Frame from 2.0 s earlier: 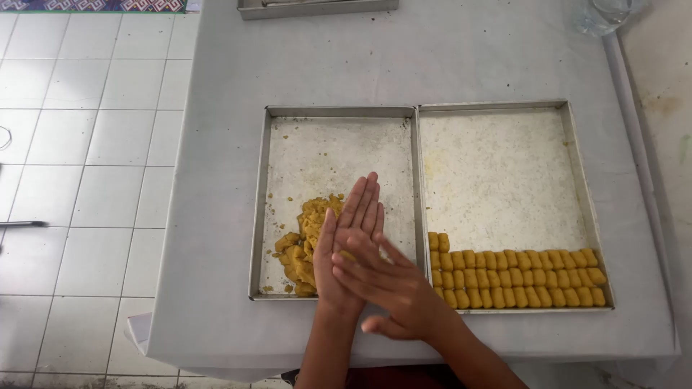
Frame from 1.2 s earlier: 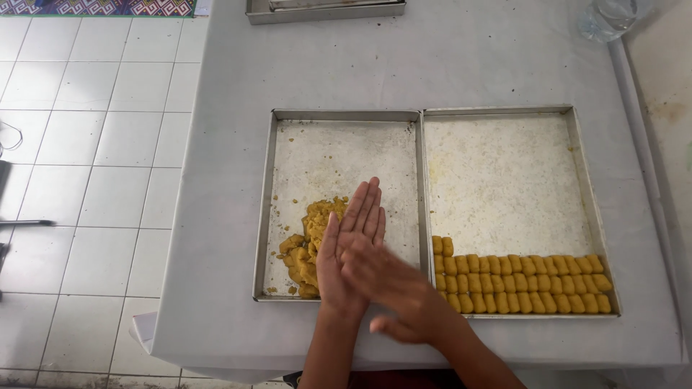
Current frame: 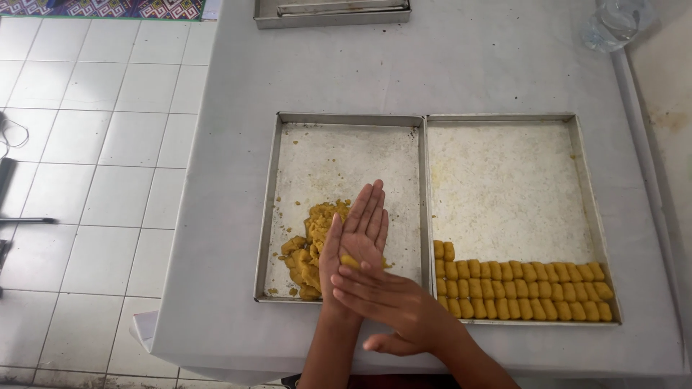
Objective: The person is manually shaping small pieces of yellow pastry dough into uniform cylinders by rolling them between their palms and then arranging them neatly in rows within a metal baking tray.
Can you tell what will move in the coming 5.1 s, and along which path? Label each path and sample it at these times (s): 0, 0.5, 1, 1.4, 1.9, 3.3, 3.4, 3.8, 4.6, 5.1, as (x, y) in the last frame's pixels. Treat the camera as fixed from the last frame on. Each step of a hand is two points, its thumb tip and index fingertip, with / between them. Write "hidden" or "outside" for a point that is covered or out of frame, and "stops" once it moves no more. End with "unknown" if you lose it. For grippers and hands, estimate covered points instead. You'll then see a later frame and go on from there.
small yellow dough cylinder: (350, 261) (350, 248) (351, 245) (351, 243) (353, 250) (360, 252) (368, 265) (364, 259) (365, 260) (374, 258)
right hand: (362, 348)/(336, 292) (376, 324)/(347, 271) (370, 298)/(359, 248) (363, 313)/(345, 266) (361, 319)/(341, 275) (395, 305)/(364, 271) (385, 294)/(370, 253) (366, 273)/(363, 235) (361, 280)/(363, 244) (367, 275)/(372, 244)

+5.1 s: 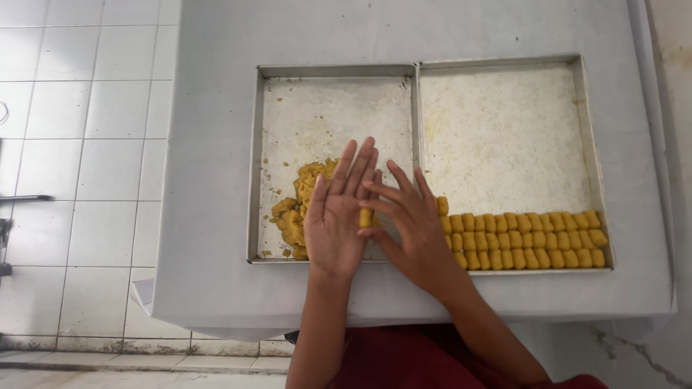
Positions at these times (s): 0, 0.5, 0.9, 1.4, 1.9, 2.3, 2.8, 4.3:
small yellow dough cylinder: (365, 217) (468, 194) (455, 202) stops
right hand: (360, 234)/(363, 203) (468, 203)/(465, 185) (451, 213)/(450, 195) (454, 213)/(452, 195) (456, 205)/(455, 197) (456, 202)/(455, 185) (456, 201)/(456, 182) (345, 244)/(328, 208)

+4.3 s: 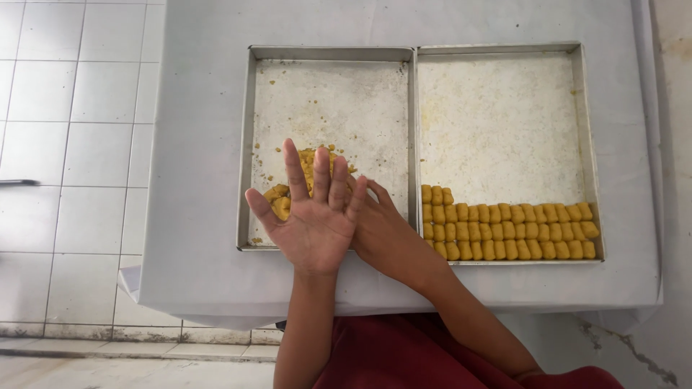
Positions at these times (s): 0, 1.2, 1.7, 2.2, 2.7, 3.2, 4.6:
left hand: (248, 193)/(287, 149) (252, 193)/(287, 147) (255, 194)/(291, 147) (249, 207)/(286, 159) (253, 209)/(293, 169) (254, 242)/(274, 188) (339, 136)/(395, 124)
right hand: (337, 233)/(321, 196) (337, 232)/(334, 212) (345, 231)/(343, 209) (353, 237)/(353, 225) (354, 239)/(357, 228) (358, 236)/(358, 220) (365, 198)/(370, 180)

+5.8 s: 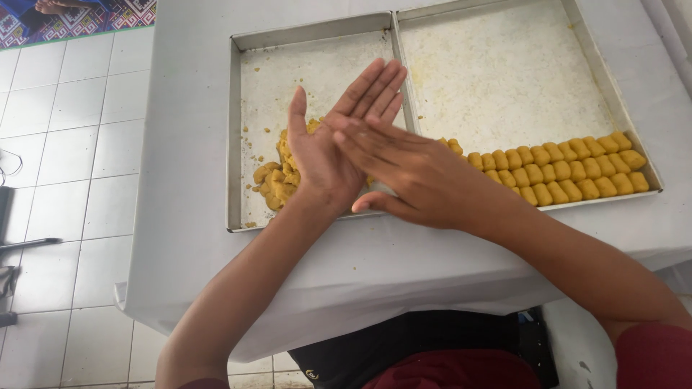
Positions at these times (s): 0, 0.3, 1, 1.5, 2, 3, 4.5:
left hand: (296, 86)/(380, 64) (300, 91)/(380, 68) (330, 91)/(405, 76) (348, 93)/(410, 80) (330, 94)/(391, 73) (305, 80)/(361, 50) (318, 91)/(377, 61)
right hand: (354, 217)/(343, 135) (356, 208)/(356, 116) (365, 233)/(329, 139) (353, 227)/(333, 133) (354, 202)/(354, 110) (358, 236)/(332, 150) (382, 276)/(326, 165)

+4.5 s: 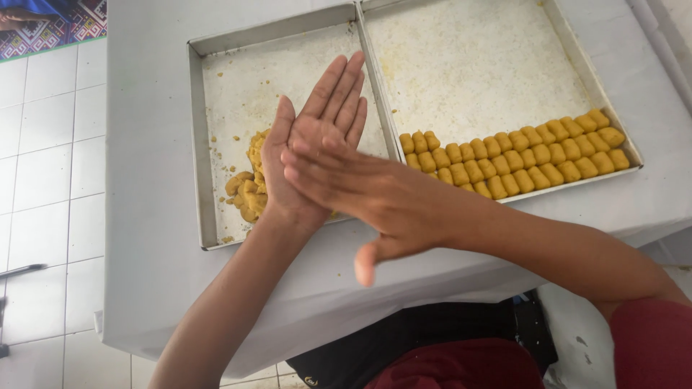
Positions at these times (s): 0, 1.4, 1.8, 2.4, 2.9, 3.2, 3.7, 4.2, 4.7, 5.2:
small yellow dough cylinder: hidden (286, 137) (301, 145) (327, 158) (327, 157) hidden hidden hidden hidden (330, 156)
left hand: (281, 91)/(341, 55) (272, 95)/(323, 51) (286, 94)/(348, 53) (292, 87)/(375, 77) (296, 105)/(365, 79) (293, 101)/(351, 64) (286, 94)/(347, 59) (287, 96)/(345, 63) (283, 99)/(342, 61) (282, 84)/(370, 67)
right hand: (363, 283)/(296, 170) (335, 240)/(300, 138) (343, 169)/(298, 137) (344, 163)/(321, 144) (338, 170)/(307, 131) (331, 195)/(321, 115) (332, 224)/(306, 142) (336, 233)/(301, 152) (326, 204)/(297, 139) (347, 170)/(315, 139)

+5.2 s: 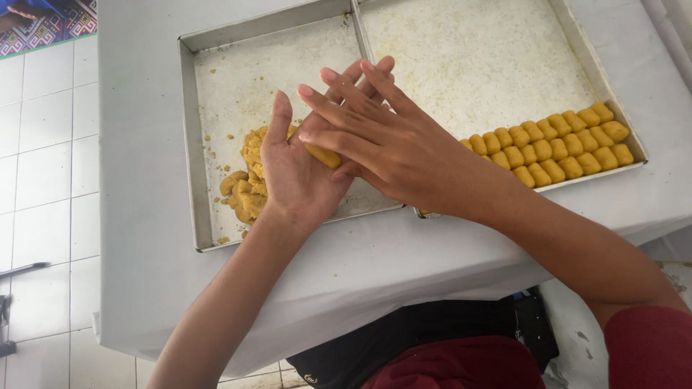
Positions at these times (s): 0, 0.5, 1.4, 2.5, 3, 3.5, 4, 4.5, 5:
small yellow dough cylinder: (323, 155) (328, 160) (328, 160) (328, 163) (325, 161) (326, 168) (464, 101) (440, 126) (439, 129)
left hand: (272, 81)/(362, 62) (277, 85)/(368, 70) (273, 85)/(370, 71) (261, 93)/(366, 69) (256, 96)/(354, 64) stops
right hand: (341, 169)/(307, 138) (340, 170)/(307, 142) (343, 166)/(321, 139) (350, 176)/(315, 142) (332, 176)/(328, 150) (332, 184)/(318, 161) (463, 112)/(466, 87) (442, 131)/(445, 115) (439, 133)/(443, 122)

